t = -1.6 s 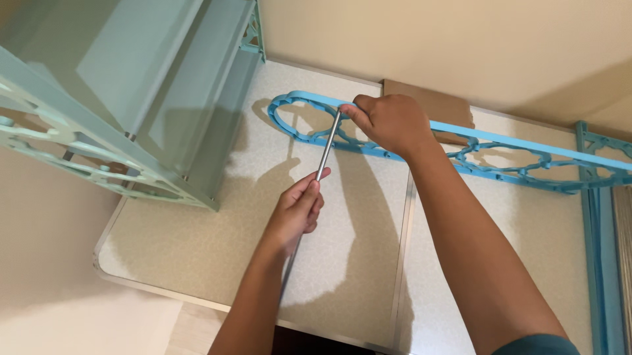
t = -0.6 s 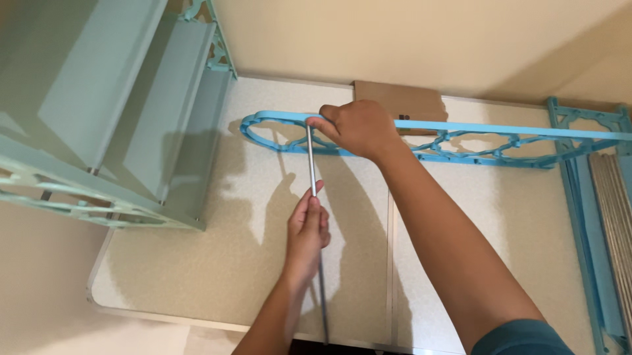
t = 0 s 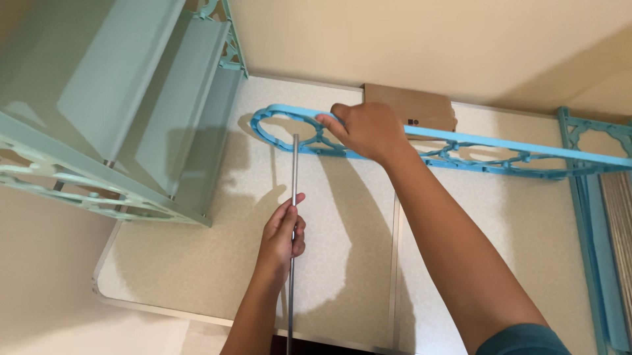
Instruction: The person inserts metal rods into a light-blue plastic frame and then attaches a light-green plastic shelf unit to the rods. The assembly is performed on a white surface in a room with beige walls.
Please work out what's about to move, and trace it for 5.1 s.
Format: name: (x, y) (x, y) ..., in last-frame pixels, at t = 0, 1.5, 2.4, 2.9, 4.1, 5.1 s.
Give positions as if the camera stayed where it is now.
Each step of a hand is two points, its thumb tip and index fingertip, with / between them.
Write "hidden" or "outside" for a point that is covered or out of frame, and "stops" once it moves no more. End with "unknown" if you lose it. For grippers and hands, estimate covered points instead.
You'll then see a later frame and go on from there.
silver metal rod: (293, 240) (382, 215) outside outside hidden hidden
light-blue plastic side frame: (444, 151) (424, 191) (438, 192) (440, 194) (424, 190) (438, 221)
left hand: (292, 207)/(304, 198) (368, 180)/(370, 167) (481, 253)/(485, 233) (483, 257)/(486, 236) (394, 228)/(402, 208) (434, 271)/(448, 248)
right hand: (320, 118)/(341, 125) (393, 236)/(392, 214) outside outside (505, 263)/(514, 244) (471, 250)/(479, 234)

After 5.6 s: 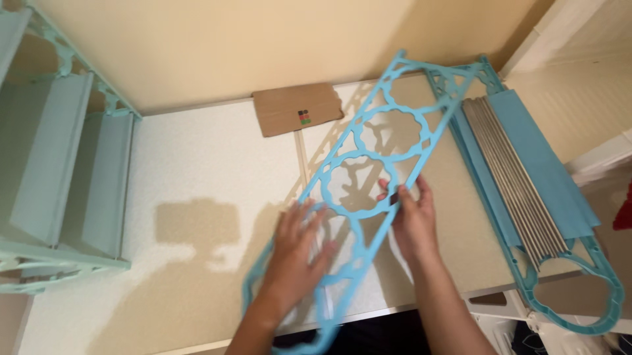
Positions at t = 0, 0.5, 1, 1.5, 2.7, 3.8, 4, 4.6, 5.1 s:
light-blue plastic side frame: (359, 185) (398, 182) (462, 175) (529, 183) (525, 178) (532, 175) (533, 175) (522, 165) (522, 165)
left hand: (333, 245)/(324, 207) (346, 224)/(345, 207) (420, 220)/(413, 200) (499, 243)/(487, 215) (511, 234)/(501, 212) (505, 231)/(498, 208) (505, 230)/(497, 206) (441, 219)/(444, 207) (335, 213)/(337, 204)
right hand: (403, 187)/(413, 172) (449, 173)/(453, 160) (495, 248)/(530, 216) (589, 253)/(602, 221) (593, 233)/(595, 206) (517, 245)/(532, 219) (517, 244)/(539, 219) (456, 227)/(464, 207) (357, 215)/(356, 209)

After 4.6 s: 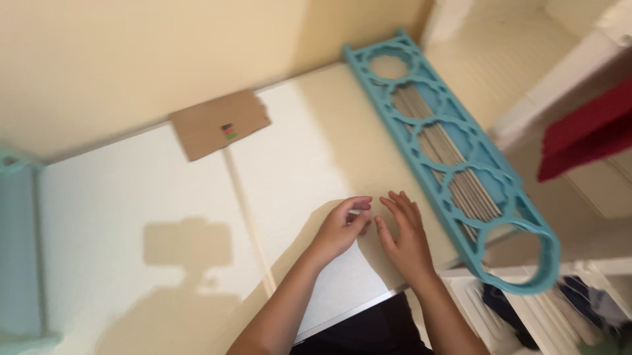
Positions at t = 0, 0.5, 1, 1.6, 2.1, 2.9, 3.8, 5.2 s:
light-green plastic shelf unit: (18, 251) (18, 251) (18, 251) (18, 251) (18, 251) (18, 251) outside (183, 166)
left hand: (367, 214)/(371, 200) (261, 229)/(264, 218) (158, 269)/(158, 254) outside outside outside (75, 262)/(53, 241) (222, 267)/(232, 249)
right hand: (379, 220)/(383, 198) (281, 227)/(280, 221) (195, 245)/(196, 241) (100, 284)/(100, 270) (89, 285)/(87, 272) (136, 236)/(130, 219) (128, 167)/(133, 101) (364, 186)/(362, 182)

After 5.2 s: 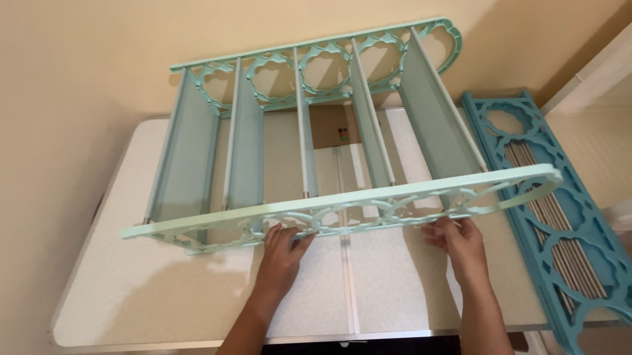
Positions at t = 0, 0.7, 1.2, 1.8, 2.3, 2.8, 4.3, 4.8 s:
light-green plastic shelf unit: (308, 148) (318, 150) (319, 147) (318, 148) (318, 144) (328, 154) (329, 168) (331, 170)
left hand: (297, 247)/(313, 233) (298, 250)/(311, 238) (311, 254)/(318, 242) (304, 223)/(300, 200) (307, 215)/(298, 203) (319, 234)/(309, 219) (268, 145)/(251, 122) (271, 142)/(262, 139)
right hand: (444, 215)/(439, 214) (436, 238)/(438, 230) (449, 209)/(450, 200) (413, 219)/(418, 196) (411, 215)/(422, 201) (431, 230)/(441, 214) (433, 133)/(448, 106) (443, 133)/(453, 133)

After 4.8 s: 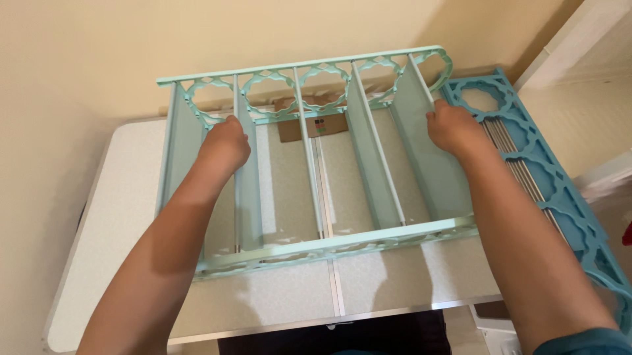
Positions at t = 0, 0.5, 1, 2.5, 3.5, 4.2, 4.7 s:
light-green plastic shelf unit: (312, 166) (305, 183) (306, 199) (307, 217) stops
left hand: (244, 136)/(233, 133) (237, 154)/(223, 152) (246, 165)/(218, 174) (414, 101)/(404, 104) (411, 101)/(404, 104) (413, 95)/(404, 99) (416, 102)/(413, 82)
right hand: (429, 115)/(438, 114) (428, 139)/(440, 139) (427, 151)/(440, 128) (425, 110)/(429, 114) (426, 113)/(428, 112) (412, 137)/(414, 137) (420, 122)/(427, 115)

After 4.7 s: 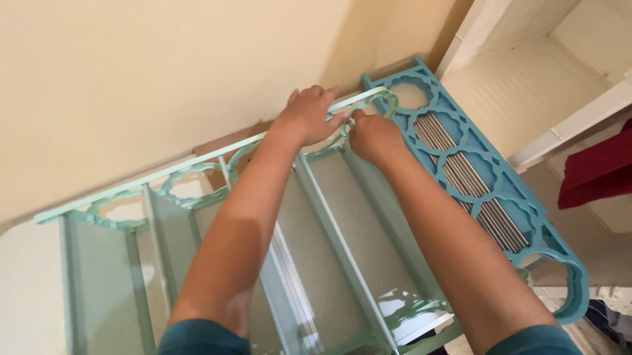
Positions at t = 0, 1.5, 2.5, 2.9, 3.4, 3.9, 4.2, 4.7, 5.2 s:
light-green plastic shelf unit: (267, 261) (277, 264) (274, 262) (278, 264) stops
left hand: (344, 115)/(335, 94) (283, 139)/(267, 145) (283, 138)/(269, 146) (282, 138)/(268, 147) (281, 137)/(268, 147) (282, 139)/(269, 146) (285, 137)/(271, 145) stops
right hand: (354, 132)/(359, 122) (340, 127)/(352, 121) (295, 144)/(303, 144) (297, 140)/(303, 144) (294, 136)/(304, 143) (309, 167)/(314, 169) (296, 157)/(306, 163) (295, 152)/(307, 158) (294, 141)/(308, 140)

